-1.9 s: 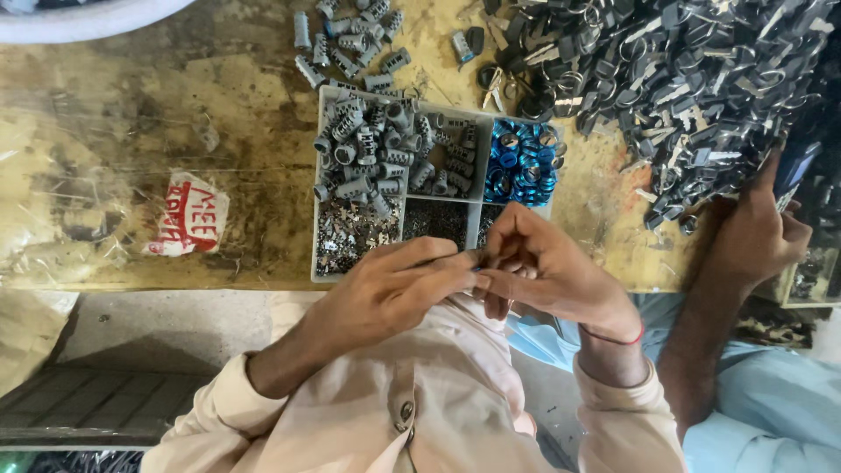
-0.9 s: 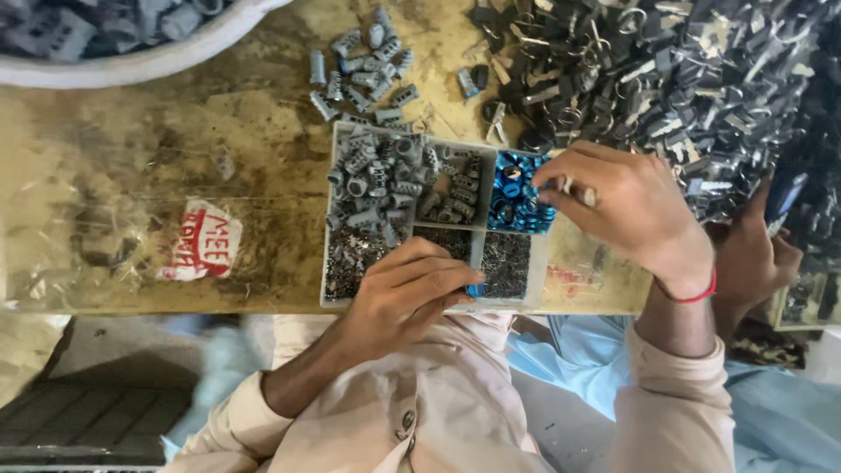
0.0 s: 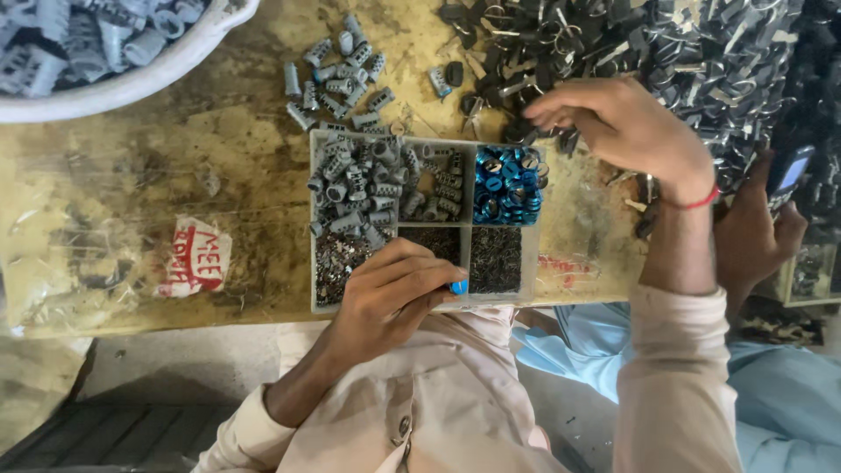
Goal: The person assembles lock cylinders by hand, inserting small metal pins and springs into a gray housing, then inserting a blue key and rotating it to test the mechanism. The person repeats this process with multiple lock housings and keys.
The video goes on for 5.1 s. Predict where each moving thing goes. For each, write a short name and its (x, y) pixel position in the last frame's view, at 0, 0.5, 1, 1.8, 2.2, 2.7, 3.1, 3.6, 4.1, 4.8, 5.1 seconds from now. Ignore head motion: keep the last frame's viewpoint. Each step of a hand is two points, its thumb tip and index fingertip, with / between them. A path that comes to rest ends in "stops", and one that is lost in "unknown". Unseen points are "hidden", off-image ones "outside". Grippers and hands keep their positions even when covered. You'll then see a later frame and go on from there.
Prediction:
gray lock cylinder with blue cap: (456, 284) (460, 289) (464, 280) (470, 276) (516, 238) (578, 186) stops
pair of black-headed keys on a ring: hidden hidden (644, 198) (492, 281) (485, 299) (579, 220) stops
left hand: (446, 293)/(458, 269) (453, 296)/(463, 275) (461, 288)/(471, 263) (467, 286)/(472, 260) (475, 317)/(483, 290) (377, 300)/(375, 279) (346, 302)/(359, 274) (373, 293)/(368, 280) (443, 280)/(447, 263) (440, 284)/(444, 279) (441, 289)/(449, 282)
right hand: (588, 120)/(533, 112) (566, 161)/(564, 136) (662, 179)/(654, 181) (508, 282)/(502, 271) (489, 312)/(473, 256) (590, 230)/(610, 195) (446, 279)/(439, 259) (445, 274)/(438, 264) (471, 280)/(461, 277) (459, 280)/(462, 252) (464, 283)/(472, 262)

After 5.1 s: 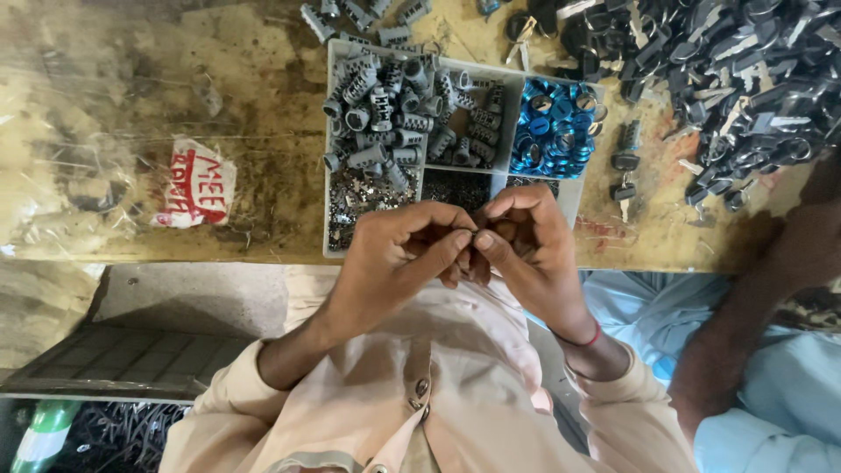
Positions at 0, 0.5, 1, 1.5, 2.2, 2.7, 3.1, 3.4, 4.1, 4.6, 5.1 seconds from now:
gray lock cylinder with blue cap: hidden hidden hidden hidden hidden hidden hidden hidden (483, 133) (479, 225) (474, 231)
left hand: (460, 239)/(470, 232) (461, 236)/(463, 223) (468, 249)/(470, 236) (471, 249)/(478, 235) (470, 233)/(478, 224) (466, 234)/(472, 230) (467, 232)/(471, 224) (467, 233)/(472, 225) (453, 234)/(452, 227) (461, 233)/(456, 235) (459, 232)/(448, 237)
right hand: (485, 235)/(496, 212) (528, 228)/(531, 217) (528, 223)/(531, 215) (544, 230)/(552, 217) (491, 239)/(502, 229) (487, 233)/(500, 228) (488, 234)/(499, 227) (488, 234)/(494, 228) (481, 139)/(484, 125) (478, 232)/(490, 203) (493, 227)/(480, 210)

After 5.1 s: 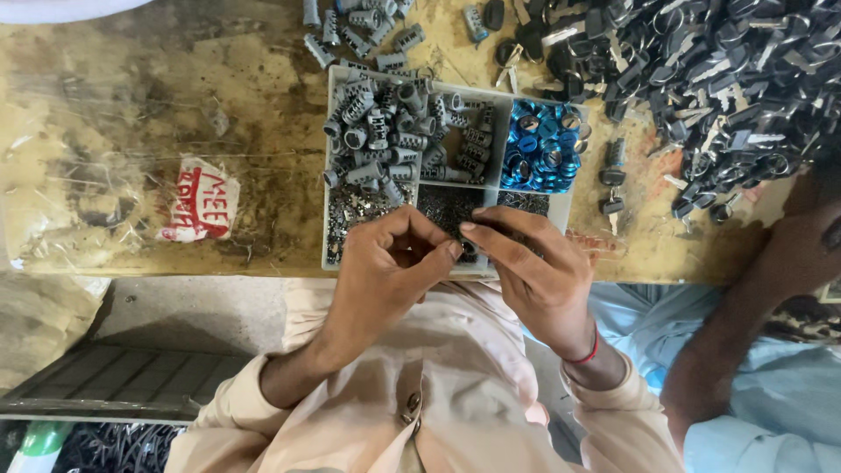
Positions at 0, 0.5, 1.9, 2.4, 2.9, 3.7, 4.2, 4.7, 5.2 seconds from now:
gray lock cylinder with blue cap: (615, 154) (615, 154) (615, 154) (617, 152) (600, 226) hidden hidden hidden hidden
pair of black-headed keys on a ring: (611, 192) (611, 192) (616, 192) (625, 185) (649, 207) (508, 275) (489, 278) hidden hidden
left hand: (453, 250)/(443, 254) (468, 262)/(468, 235) (468, 250)/(473, 227) (466, 251)/(472, 231) (468, 253)/(475, 235) (453, 286)/(465, 260) (463, 297)/(479, 260) (415, 246)/(423, 220) (460, 263)/(465, 247)
right hand: (486, 245)/(473, 228) (463, 272)/(474, 236) (607, 214)/(603, 209) (631, 207)/(642, 188) (666, 202)/(679, 198) (510, 291)/(472, 236) (500, 311)/(458, 248) (659, 179)/(657, 105) (497, 280)/(492, 268)

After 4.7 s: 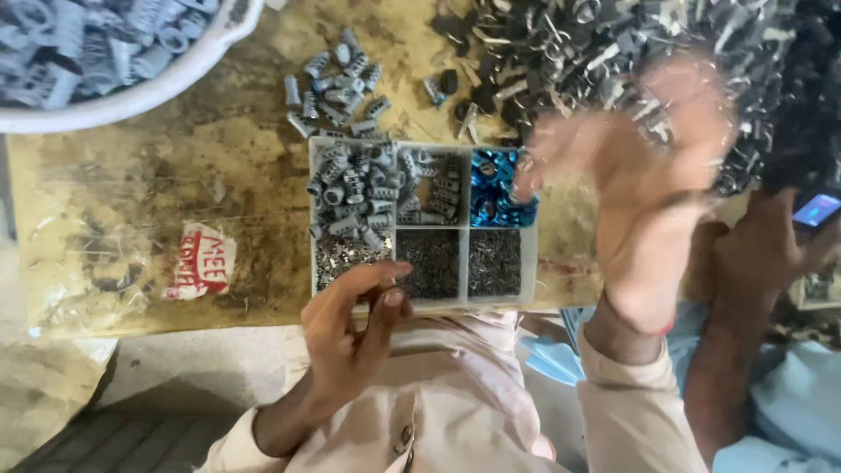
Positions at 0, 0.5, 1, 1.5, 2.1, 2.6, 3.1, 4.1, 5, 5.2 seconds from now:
thin black cable: hidden hidden hidden hidden hidden hidden hidden hidden (627, 468) (710, 427)
left hand: (396, 289)/(401, 265) (440, 302)/(441, 287) (451, 337)/(457, 323) (472, 351)/(476, 337) (472, 350)/(473, 338) (475, 349)/(477, 337) (469, 341)/(473, 329) (473, 342)/(477, 329) (482, 356)/(492, 341) (481, 361)/(492, 346)
right hand: (592, 214)/(582, 153) (478, 315)/(472, 304) (671, 249)/(665, 236) (766, 196)/(770, 175) (756, 188)/(767, 172) outside/(792, 197) outside/(785, 210) outside/(802, 194) outside (684, 422)/(687, 417)

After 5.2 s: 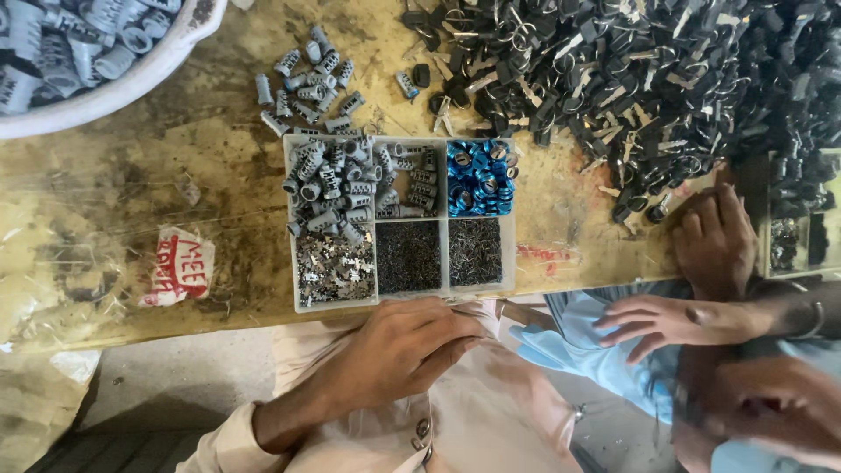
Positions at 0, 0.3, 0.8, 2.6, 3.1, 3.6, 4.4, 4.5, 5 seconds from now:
thin black cable: (690, 401) (710, 281) hidden hidden hidden hidden hidden hidden hidden
left hand: (466, 348)/(475, 332) (460, 344)/(468, 326) (463, 342)/(472, 323) (441, 315)/(447, 304) (442, 323)/(458, 311) (454, 328)/(465, 318) (376, 303)/(372, 287) (380, 308)/(376, 292) (349, 293)/(351, 282)
right hand: (666, 398)/(669, 392) (752, 288)/(761, 291) (760, 246)/(742, 229) (805, 203)/(816, 182) (777, 192)/(755, 185) (734, 232)/(738, 184) (423, 270)/(418, 260) (418, 268)/(414, 259) (499, 258)/(486, 251)

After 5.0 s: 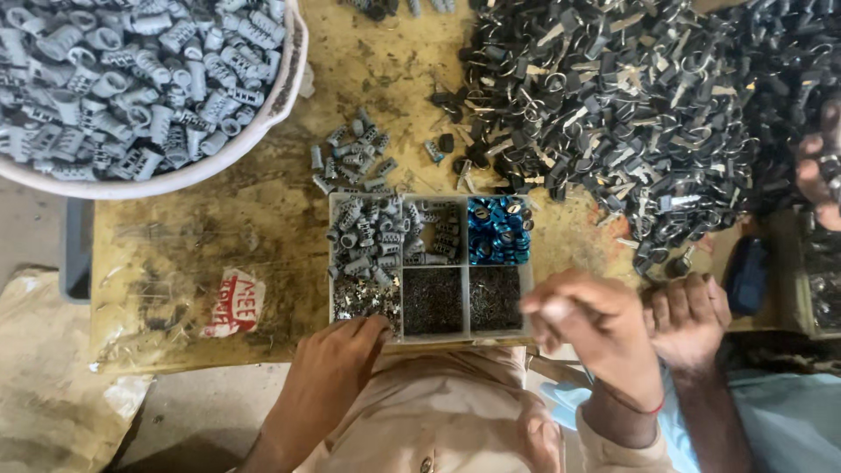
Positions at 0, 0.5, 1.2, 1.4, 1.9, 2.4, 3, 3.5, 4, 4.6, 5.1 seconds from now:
small metal lock plate with pin: hidden hidden hidden hidden (429, 314) (438, 317) (437, 327) (438, 345) (457, 323) (444, 313) (463, 341)
left hand: (380, 338)/(382, 327) (363, 347)/(377, 323) (367, 348)/(373, 328) (382, 352)/(375, 339) (416, 327)/(421, 307) (426, 326)/(426, 310) (427, 339)/(427, 327) (432, 349)/(437, 339) (453, 327)/(457, 320) (437, 316)/(443, 312) (455, 347)/(455, 339)
right hand: (519, 307)/(506, 301) (444, 327)/(432, 300) (446, 327)/(436, 301) (440, 322)/(436, 307) (441, 311)/(440, 302) (448, 318)/(439, 323) (444, 331)/(449, 306) (498, 322)/(496, 302) (484, 318)/(485, 307) (517, 312)/(519, 305) (493, 316)/(498, 308)

